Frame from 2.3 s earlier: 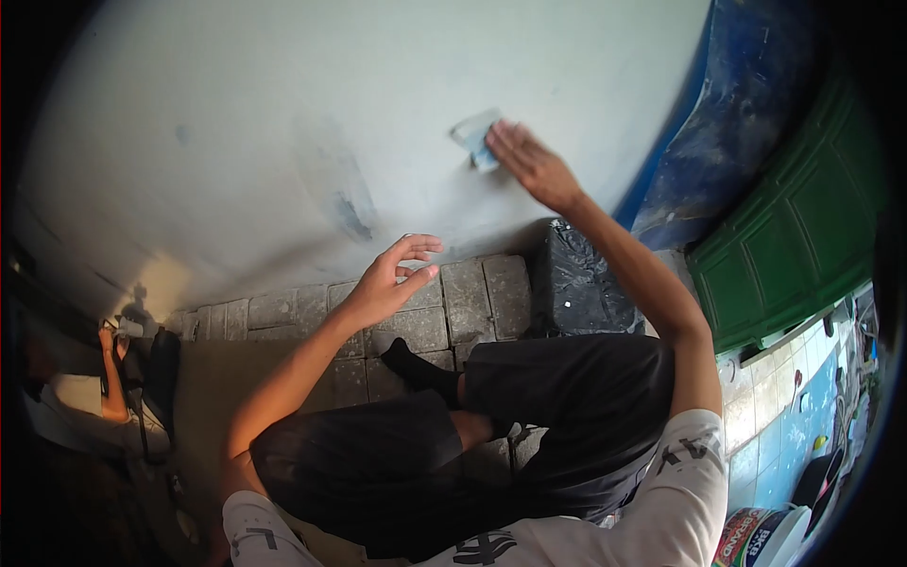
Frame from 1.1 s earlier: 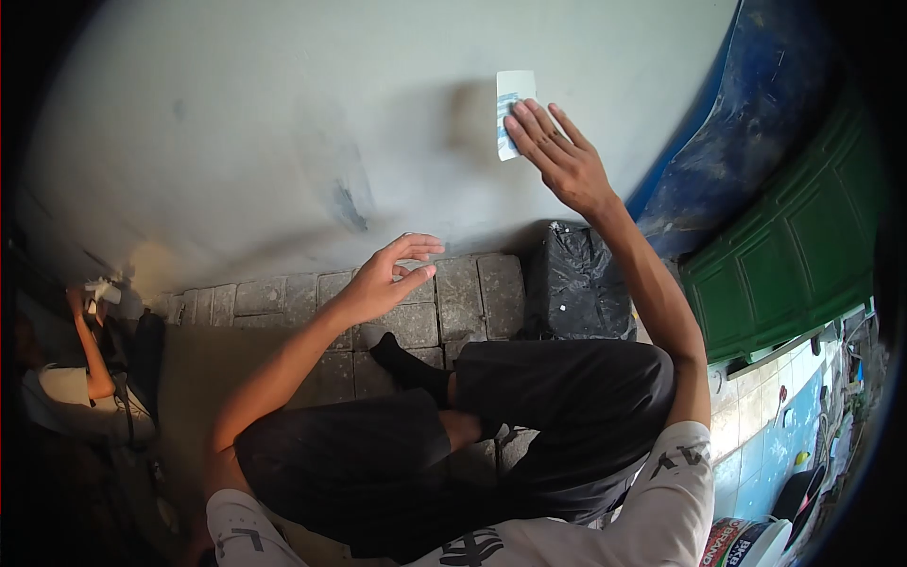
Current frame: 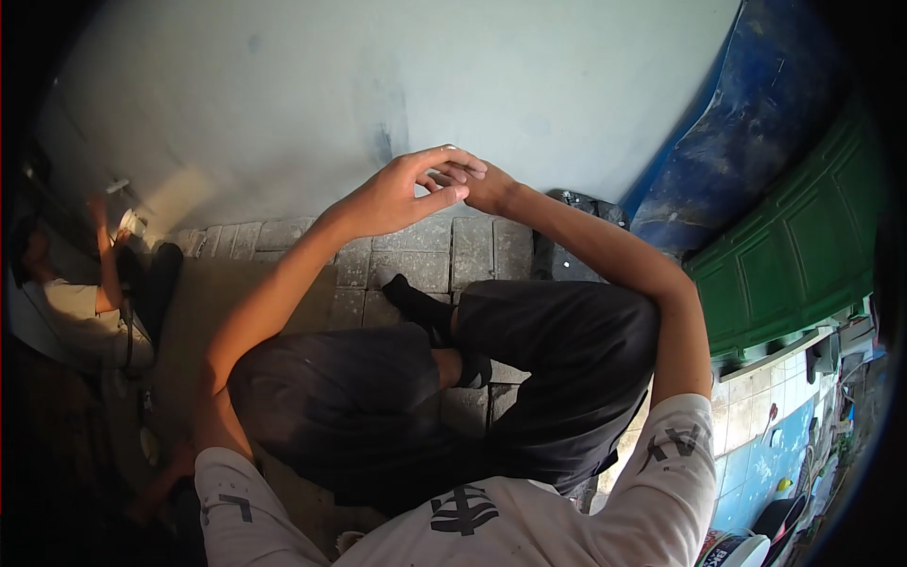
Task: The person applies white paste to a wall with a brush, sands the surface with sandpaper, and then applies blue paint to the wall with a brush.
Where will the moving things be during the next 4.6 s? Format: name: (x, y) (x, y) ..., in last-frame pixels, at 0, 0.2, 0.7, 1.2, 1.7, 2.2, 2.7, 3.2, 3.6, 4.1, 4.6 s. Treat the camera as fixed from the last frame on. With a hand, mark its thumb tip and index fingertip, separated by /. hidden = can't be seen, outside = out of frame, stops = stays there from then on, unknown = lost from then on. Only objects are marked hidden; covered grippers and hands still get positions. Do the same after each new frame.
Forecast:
small sheet of sandpaper: (462, 162) (449, 176) (430, 190) (393, 249) (367, 294) stops
left hand: (464, 191)/(479, 174) (440, 195)/(439, 160) (426, 218)/(414, 169) (257, 421)/(246, 398) (207, 458)/(199, 447) (204, 457)/(199, 447) (260, 274)/(268, 279) unknown
right hand: (452, 185)/(433, 175) (464, 180)/(447, 167) (479, 179)/(480, 179) (519, 280)/(526, 267) (312, 220)/(322, 213) (364, 235)/(367, 239) (315, 122)/(324, 133) unknown

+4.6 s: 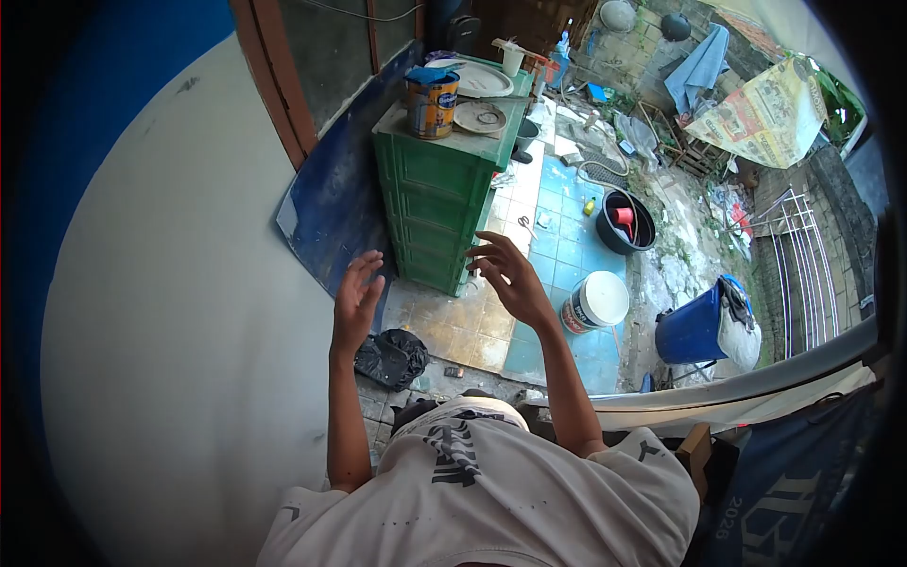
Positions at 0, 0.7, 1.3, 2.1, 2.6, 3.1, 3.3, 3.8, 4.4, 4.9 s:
orange can of blue paint: (431, 103) (431, 103) (431, 95) (399, 111) (359, 173) (332, 333) (331, 400) (315, 494) (307, 490) (279, 501)
blue-stained paintbrush: (434, 74) (434, 74) (435, 72) (454, 29) (393, 78) (331, 297) (315, 399) (284, 511) (282, 482) (255, 528)
left hand: (382, 280)/(375, 255) (398, 177)/(375, 157) (451, 109)/(421, 90) (413, 120)/(377, 92) (374, 178)/(324, 161) (372, 333)/(302, 361) (366, 407)/(295, 432) (338, 487)/(292, 535) (324, 485)/(281, 522) (303, 501)/(244, 524)
right hand: (481, 266)/(479, 236) (478, 110)/(476, 108) (452, 59)/(445, 76) (491, 22)/(475, 32) (407, 89)/(400, 83) (350, 288)/(334, 283) (322, 389)/(311, 379) (306, 505)/(284, 501) (301, 482)/(280, 483) (275, 533)/(255, 527)

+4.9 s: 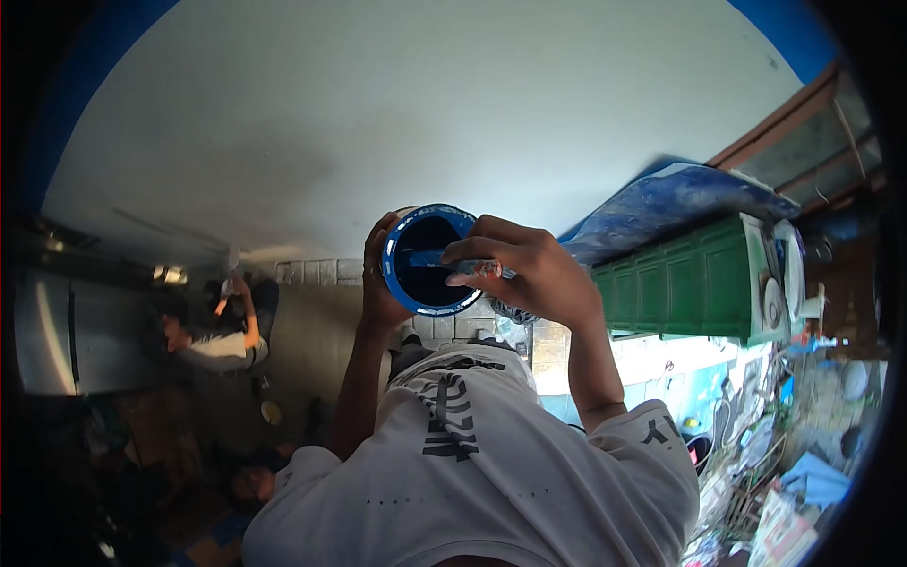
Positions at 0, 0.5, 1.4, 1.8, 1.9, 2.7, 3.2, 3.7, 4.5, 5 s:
orange can of blue paint: (434, 259) (409, 246) (445, 228) (441, 210) (441, 204) (417, 190) (415, 192) (404, 193) (401, 188) (385, 186)
blue-stained paintbrush: (451, 262) (398, 258) (455, 254) (472, 216) (485, 199) (488, 175) (503, 175) (494, 172) (485, 170) (479, 166)
left hand: (443, 286)/(388, 224) (415, 271)/(369, 204) (440, 240)/(404, 195) (443, 233)/(401, 173) (441, 236)/(400, 168) (426, 236)/(377, 156) (419, 242)/(373, 159) (415, 244)/(364, 162) (418, 250)/(368, 158) (405, 253)/(343, 155)
right hand: (457, 291)/(450, 261) (416, 285)/(398, 260) (470, 274)/(451, 255) (483, 239)/(483, 219) (499, 210)/(501, 199) (537, 159)/(526, 174) (551, 161)/(539, 178) (551, 158)/(537, 168) (545, 156)/(533, 166) (547, 150)/(535, 157)

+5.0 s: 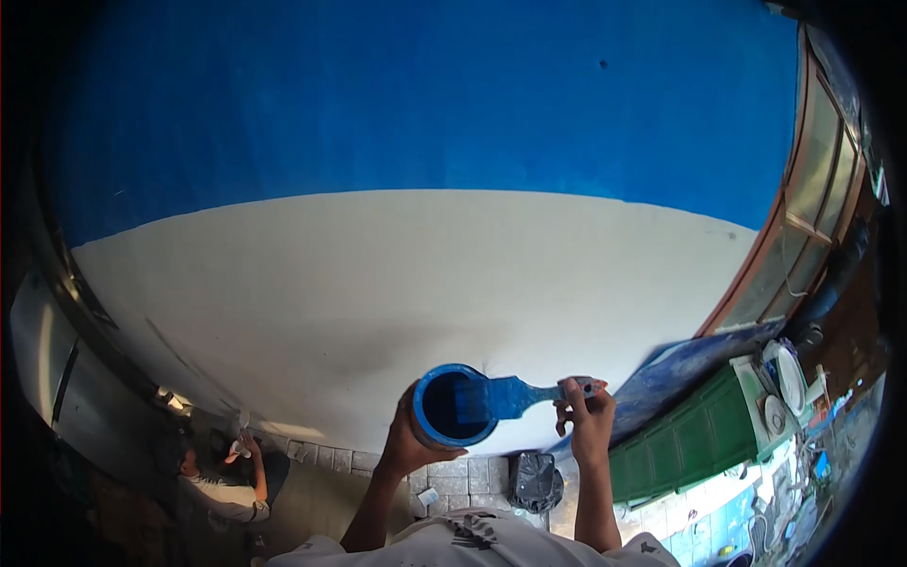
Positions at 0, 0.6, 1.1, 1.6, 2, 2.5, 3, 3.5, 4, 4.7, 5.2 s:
orange can of blue paint: (453, 407) (451, 411) (451, 427) (451, 431) (451, 435) (453, 432) (452, 430) (450, 424) (417, 423) (365, 450) (335, 423)
blue-stained paintbrush: (524, 395) (526, 394) (520, 395) (520, 396) (520, 397) (518, 395) (517, 393) (513, 389) (508, 250) (332, 118) (194, 36)
left hand: (466, 454)/(423, 382) (467, 454)/(421, 387) (475, 469)/(415, 406) (477, 469)/(411, 414) (479, 476)/(413, 419) (480, 472)/(414, 420) (480, 469)/(414, 420) (477, 462)/(416, 414) (449, 461)/(384, 410) (402, 485)/(339, 432) (367, 462)/(302, 404)
right hand: (568, 382)/(560, 386) (570, 381)/(560, 387) (569, 376)/(555, 383) (565, 374)/(551, 381) (567, 376)/(553, 383) (565, 374)/(552, 380) (561, 370)/(548, 376) (557, 364)/(543, 367) (592, 233)/(557, 233) unknown

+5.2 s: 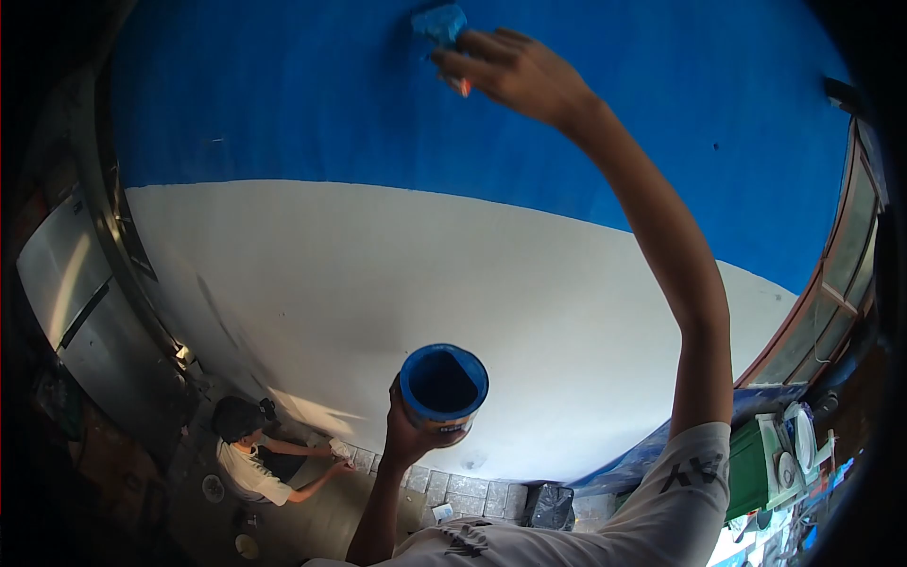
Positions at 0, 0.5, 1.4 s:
orange can of blue paint: (442, 393) (402, 291) (408, 359)
blue-stained paintbrush: (446, 37) (450, 117) (448, 93)
left hand: (464, 432)/(413, 372) (434, 338)/(372, 273) (433, 393)/(384, 338)
right hand: (460, 73)/(439, 56) (479, 166)/(455, 142) (469, 140)/(450, 127)

